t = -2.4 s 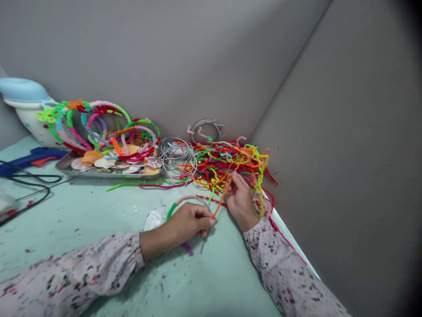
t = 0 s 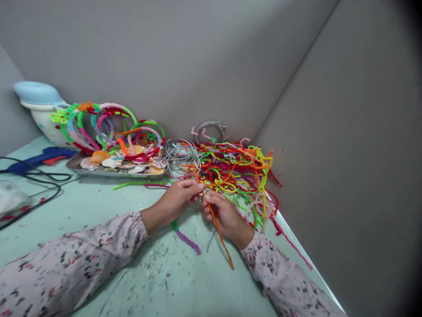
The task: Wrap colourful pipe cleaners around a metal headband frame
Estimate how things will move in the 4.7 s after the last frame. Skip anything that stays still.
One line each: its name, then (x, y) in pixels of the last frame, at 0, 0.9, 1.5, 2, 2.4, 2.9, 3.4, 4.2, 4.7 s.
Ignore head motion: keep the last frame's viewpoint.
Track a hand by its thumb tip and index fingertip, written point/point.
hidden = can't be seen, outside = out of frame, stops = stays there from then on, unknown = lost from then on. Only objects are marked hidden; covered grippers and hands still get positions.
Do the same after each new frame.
orange pipe cleaner: (213, 217) (216, 218) (215, 221) (211, 224) (209, 217) (201, 208) (203, 222) (212, 231) (209, 236)
left hand: (206, 186)/(203, 192) (204, 185)/(207, 188) (205, 187)/(207, 190) (201, 183)/(197, 191) (199, 179)/(198, 184) (196, 179)/(195, 184) (200, 181)/(198, 186) (203, 184)/(205, 185) (199, 180)/(192, 189)
right hand: (206, 199)/(207, 203) (207, 198)/(209, 203) (204, 200)/(204, 207) (197, 201)/(202, 210) (206, 191)/(195, 201) (197, 206)/(197, 217) (201, 197)/(192, 203) (201, 198)/(196, 208) (198, 201)/(197, 216)

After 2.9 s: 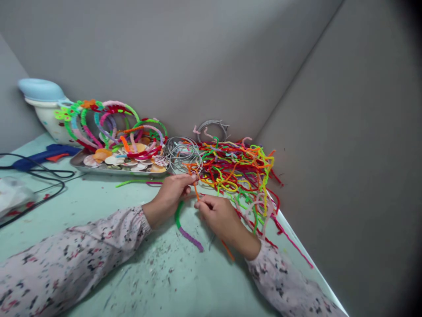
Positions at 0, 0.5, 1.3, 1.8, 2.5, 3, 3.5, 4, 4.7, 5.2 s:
orange pipe cleaner: (203, 206) (205, 220) (214, 228) (211, 234) (215, 241) (225, 246) (231, 244) (231, 242) (235, 243) (239, 240)
left hand: (198, 177)/(197, 182) (203, 179)/(200, 184) (205, 182)/(207, 183) (201, 178)/(194, 186) (206, 184)/(200, 191) (204, 182)/(208, 182) (204, 181)/(200, 190) (202, 182)/(199, 191) (202, 182)/(195, 191) (203, 187)/(205, 184)
right hand: (198, 204)/(199, 215) (203, 195)/(194, 201) (203, 196)/(198, 206) (201, 199)/(199, 214) (204, 194)/(198, 204) (211, 195)/(207, 204) (207, 198)/(205, 208) (210, 196)/(207, 206) (212, 196)/(209, 206) (215, 193)/(214, 201)

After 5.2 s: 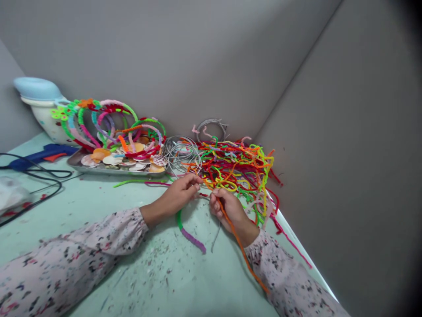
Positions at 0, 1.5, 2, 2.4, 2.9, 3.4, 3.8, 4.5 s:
orange pipe cleaner: (237, 240) (232, 250) (234, 250) (237, 247) stops
left hand: (202, 187)/(204, 184) (199, 196)/(200, 198) (194, 205)/(193, 206) (202, 194)/(205, 189) (200, 188)/(207, 188) stops
right hand: (214, 193)/(213, 201) (209, 196)/(207, 205) (207, 201)/(206, 208) (213, 194)/(212, 201) (211, 194)/(211, 201) (210, 193)/(209, 202) stops

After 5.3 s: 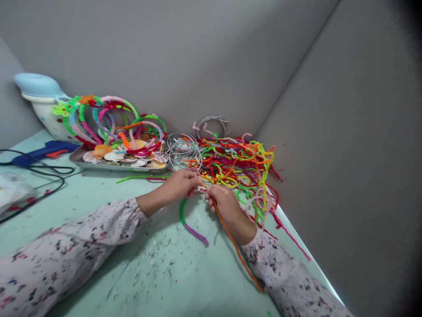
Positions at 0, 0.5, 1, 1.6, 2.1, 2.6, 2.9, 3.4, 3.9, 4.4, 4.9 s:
orange pipe cleaner: (233, 241) (239, 240) (229, 244) (235, 245) (216, 250) (231, 241) (226, 253) (233, 246) (228, 242) (219, 247) (235, 246)
left hand: (199, 184)/(198, 190) (206, 185)/(205, 185) (199, 187)/(198, 189) (206, 185)/(201, 190) (204, 183)/(201, 188) (203, 181)/(200, 186) (199, 184)/(197, 188) (206, 182)/(210, 185) (204, 182)/(200, 189) (204, 180)/(201, 185) (203, 178)/(198, 185)
right hand: (210, 191)/(207, 198) (211, 188)/(209, 196) (209, 194)/(207, 204) (208, 192)/(205, 201) (209, 185)/(201, 197) (205, 191)/(203, 195) (202, 197)/(204, 205) (209, 188)/(207, 193) (203, 192)/(204, 202) (209, 187)/(201, 193) (204, 193)/(204, 200)

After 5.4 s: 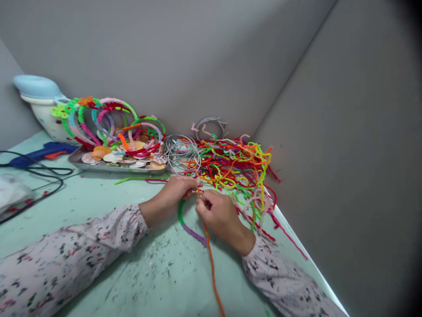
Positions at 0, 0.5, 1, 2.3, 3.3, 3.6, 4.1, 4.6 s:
orange pipe cleaner: (209, 249) (238, 227) (218, 239) (199, 198) (220, 249) (220, 246) (222, 243) (225, 243)
left hand: (202, 184)/(198, 189) (201, 177)/(202, 178) (196, 180)/(192, 186) (202, 183)/(196, 189) (202, 189)/(200, 195) (203, 188)/(200, 193) (204, 183)/(200, 190) (203, 184)/(197, 191)
right hand: (203, 202)/(204, 209) (207, 193)/(209, 200) (201, 201)/(205, 209) (201, 204)/(201, 210) (204, 199)/(206, 205) stops

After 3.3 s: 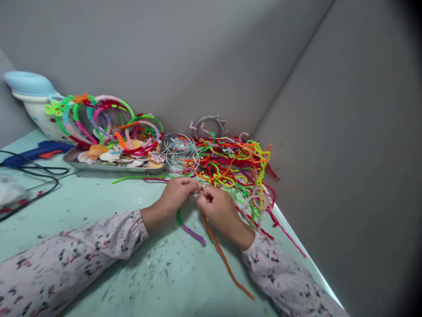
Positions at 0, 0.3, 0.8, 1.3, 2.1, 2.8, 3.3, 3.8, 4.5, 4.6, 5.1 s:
metal headband partly wrapped in purple, green and pink: (179, 217) (181, 214) (180, 215) (180, 214) (181, 212) (180, 211) (180, 218) (182, 221) (183, 226) (182, 227) (182, 221)
orange pipe cleaner: (218, 247) (218, 245) (220, 242) (224, 241) (218, 226) (209, 221) (210, 194) (215, 186) (226, 181) (228, 181) (220, 165)
left hand: (200, 187)/(198, 193) (201, 187)/(198, 192) (202, 181)/(198, 188) (201, 183)/(196, 190) (198, 179)/(195, 183) (188, 175)/(184, 180) (208, 187)/(204, 193) (214, 199)/(209, 203) (216, 204)/(214, 205) (215, 206)/(213, 206) (212, 196)/(211, 197)
right hand: (202, 197)/(204, 204) (204, 196)/(204, 203) (207, 194)/(207, 201) (205, 195)/(206, 202) (204, 193)/(206, 199) (196, 197)/(200, 207) (217, 176)/(216, 183) (221, 175)/(221, 181) (231, 172)/(228, 178) (233, 171)/(230, 177) (212, 184)/(212, 187)

